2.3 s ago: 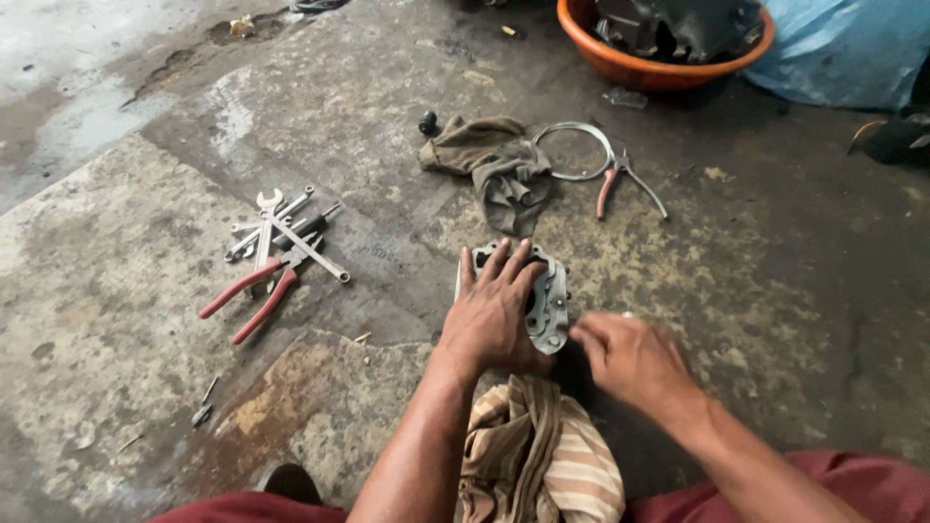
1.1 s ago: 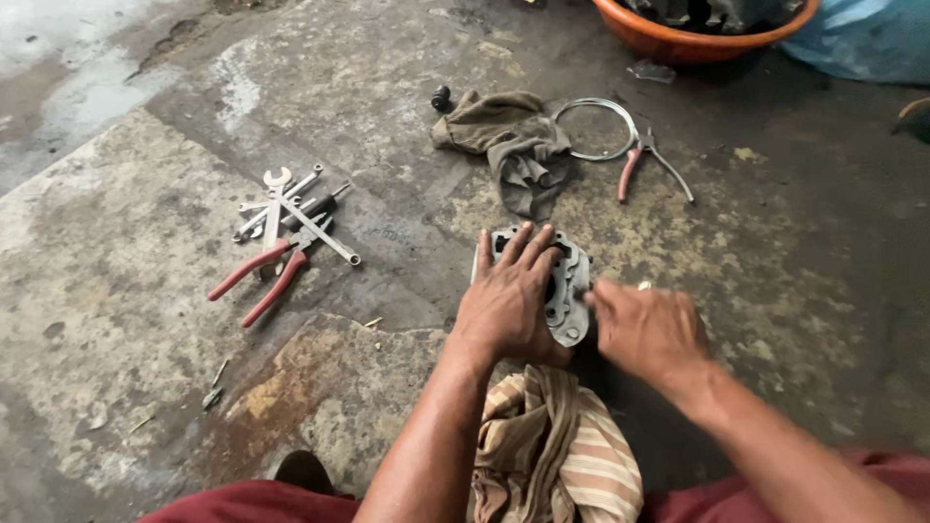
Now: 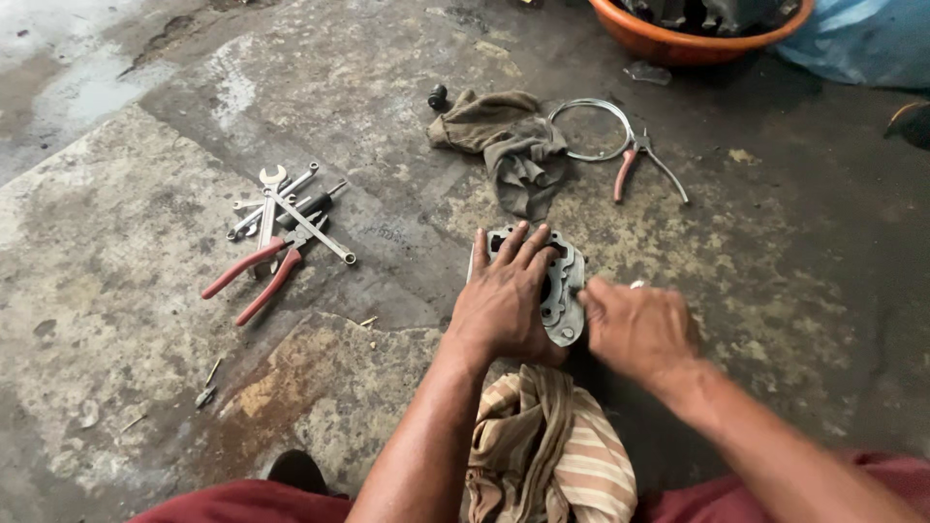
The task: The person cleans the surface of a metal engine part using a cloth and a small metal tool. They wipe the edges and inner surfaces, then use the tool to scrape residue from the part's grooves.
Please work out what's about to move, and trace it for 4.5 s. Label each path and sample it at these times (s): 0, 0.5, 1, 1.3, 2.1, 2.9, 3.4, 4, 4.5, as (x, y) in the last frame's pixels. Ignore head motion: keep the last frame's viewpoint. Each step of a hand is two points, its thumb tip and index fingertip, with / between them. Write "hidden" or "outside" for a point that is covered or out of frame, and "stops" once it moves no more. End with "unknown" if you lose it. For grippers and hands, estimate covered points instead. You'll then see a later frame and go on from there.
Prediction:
rusty flat scraper blade: (583, 296) (583, 302) (625, 288) (598, 288) (615, 290) (592, 290) (601, 289) stops
left hand: (558, 358)/(548, 247) (561, 355)/(549, 245) (563, 357)/(540, 235) (555, 351)/(544, 243) (546, 351)/(546, 248) (539, 355)/(547, 249) stops
right hand: (582, 295)/(605, 316) (580, 304)/(596, 312) (624, 292)/(621, 284) (606, 299)/(609, 292) (625, 302)/(627, 294) (603, 303)/(603, 297) (608, 346)/(601, 339) (623, 292)/(600, 278) (609, 286)/(606, 271)

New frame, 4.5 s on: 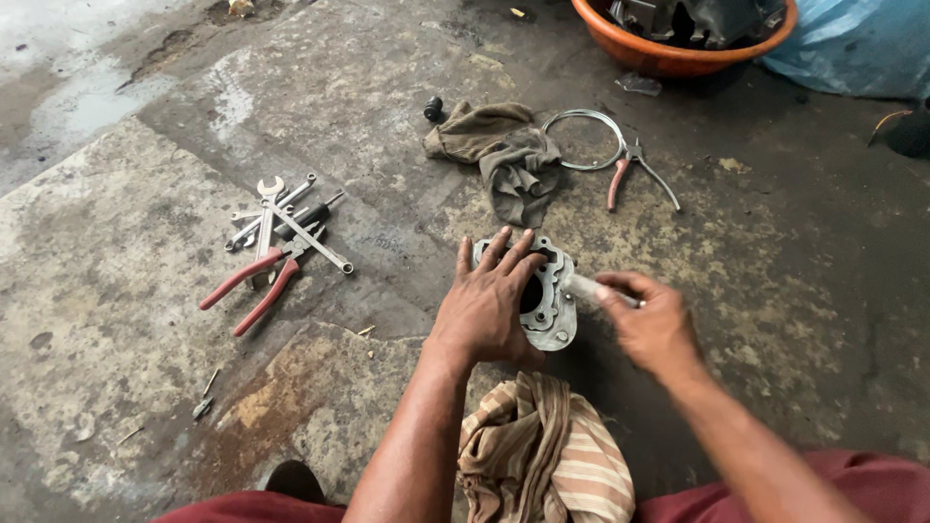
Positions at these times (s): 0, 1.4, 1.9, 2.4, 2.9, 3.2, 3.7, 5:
rusty flat scraper blade: (599, 292) (610, 307) (608, 294) (599, 285) stops
left hand: (534, 365)/(541, 257) (548, 363)/(541, 254) (546, 361)/(544, 253) (564, 370)/(548, 250) (553, 369)/(548, 256) stops

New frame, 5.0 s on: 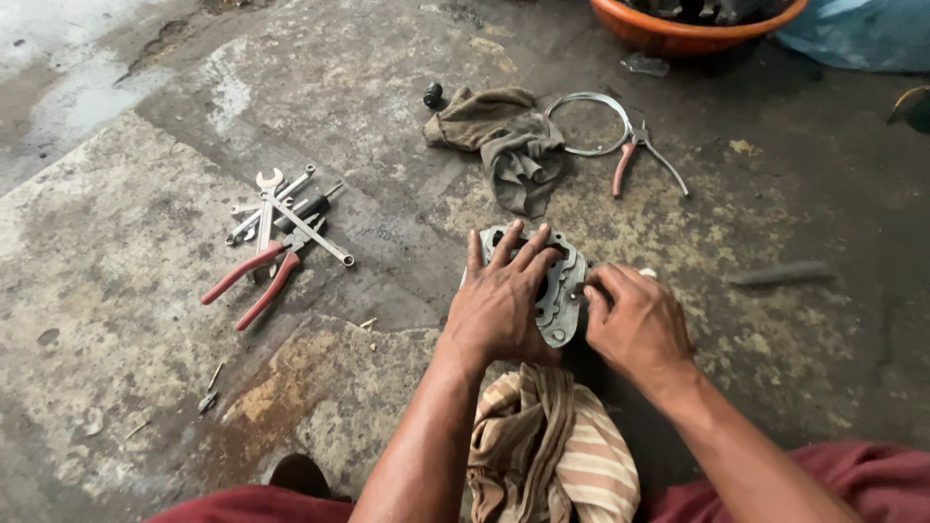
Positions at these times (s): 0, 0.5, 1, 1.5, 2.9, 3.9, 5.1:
rusty flat scraper blade: (586, 286) (598, 285) (665, 315) stops
grey steel scraper blade: (780, 273) (780, 273) (780, 273) (564, 234) (580, 287) (580, 285) (584, 296)
right hand: (592, 294)/(595, 288) (591, 300)/(594, 293) (562, 239)/(561, 235) (581, 254)/(592, 243) (592, 288)/(594, 281) (595, 292)/(598, 292) (593, 304)/(602, 305)

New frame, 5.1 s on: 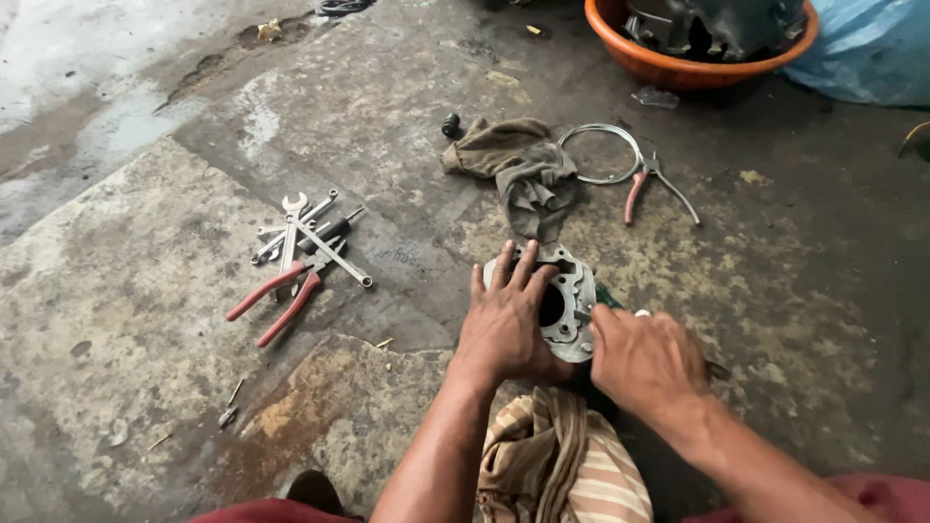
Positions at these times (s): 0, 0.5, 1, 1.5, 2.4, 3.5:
grey steel scraper blade: (586, 315) (662, 299) (603, 296) (584, 293) (628, 342) (578, 332)
left hand: (570, 368)/(548, 263) (553, 323)/(496, 259) (539, 303)/(480, 282) (517, 303)/(503, 249) (514, 303)/(509, 249) (558, 292)/(530, 249)
right hand: (596, 324)/(606, 325) (672, 316)/(670, 302) (605, 307)/(617, 283) (592, 304)/(591, 294) (625, 353)/(627, 335) (580, 350)/(572, 335)

